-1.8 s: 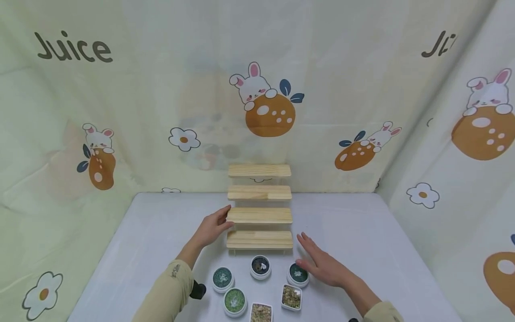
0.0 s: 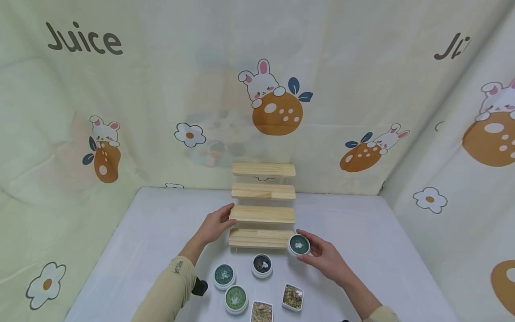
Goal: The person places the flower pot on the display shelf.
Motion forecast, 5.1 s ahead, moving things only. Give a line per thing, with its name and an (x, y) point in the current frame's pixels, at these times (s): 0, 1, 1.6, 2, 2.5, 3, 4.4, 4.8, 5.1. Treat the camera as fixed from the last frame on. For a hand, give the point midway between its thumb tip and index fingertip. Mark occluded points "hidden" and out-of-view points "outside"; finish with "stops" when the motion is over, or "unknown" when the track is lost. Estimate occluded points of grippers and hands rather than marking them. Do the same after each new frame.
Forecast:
round white pot with teal filling: (299, 245) (275, 194) (264, 175) (259, 167) (258, 166) stops
right hand: (304, 240) (280, 191) (271, 172) (265, 164) (264, 163) (264, 162) (280, 171) (287, 189) (290, 210)

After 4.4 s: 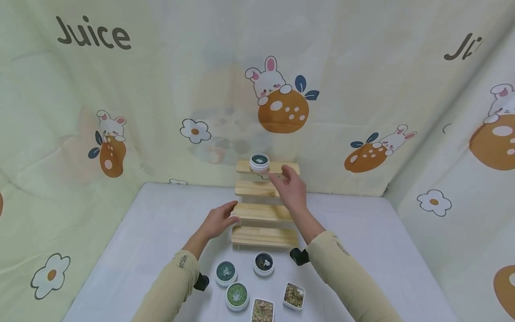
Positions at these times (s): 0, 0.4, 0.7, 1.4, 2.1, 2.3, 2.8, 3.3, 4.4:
square white pot with brown gravel: (294, 296) (294, 296) (294, 296) (294, 296) (294, 296) (294, 294) (294, 296) (294, 294) (296, 232)
right hand: (284, 170) (291, 188) (294, 209) (295, 259) (293, 279) (293, 280) (294, 284) (295, 284) (300, 226)

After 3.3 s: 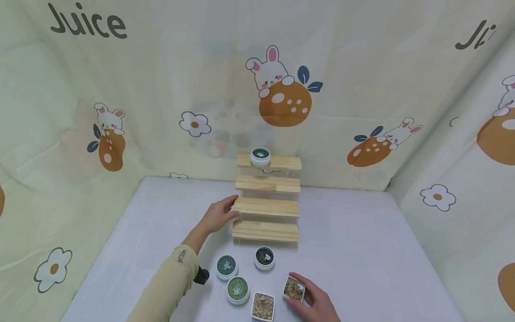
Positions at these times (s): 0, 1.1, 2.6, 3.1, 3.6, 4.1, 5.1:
square white pot with brown gravel: (295, 289) (297, 228) (299, 172) (297, 165) (294, 160) (291, 158) (286, 156)
right hand: (295, 279) (301, 222) (305, 167) (303, 160) (300, 155) (298, 153) (292, 152)

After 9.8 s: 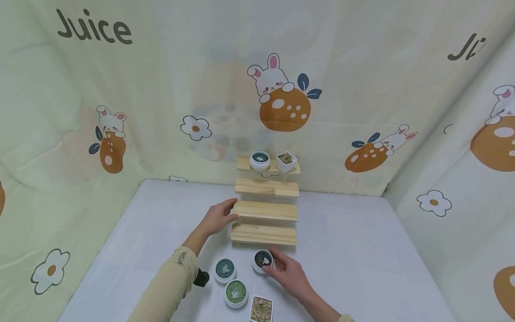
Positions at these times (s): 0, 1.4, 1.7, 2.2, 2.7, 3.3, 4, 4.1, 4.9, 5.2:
round white pot with dark filling: (262, 260) (263, 261) (262, 260) (262, 260) (263, 249) (266, 228) (268, 207) (268, 204) (266, 190) (265, 186)
right hand: (275, 254) (269, 253) (268, 253) (268, 252) (270, 243) (273, 222) (275, 202) (275, 198) (273, 185) (272, 182)

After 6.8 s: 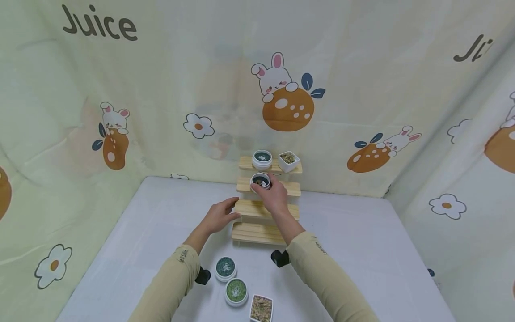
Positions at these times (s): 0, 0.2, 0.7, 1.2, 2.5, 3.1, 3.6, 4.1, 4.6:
right hand: (267, 177) (267, 178) (267, 179) (269, 183) (273, 210) (277, 229) (275, 247) (272, 263) (265, 287)

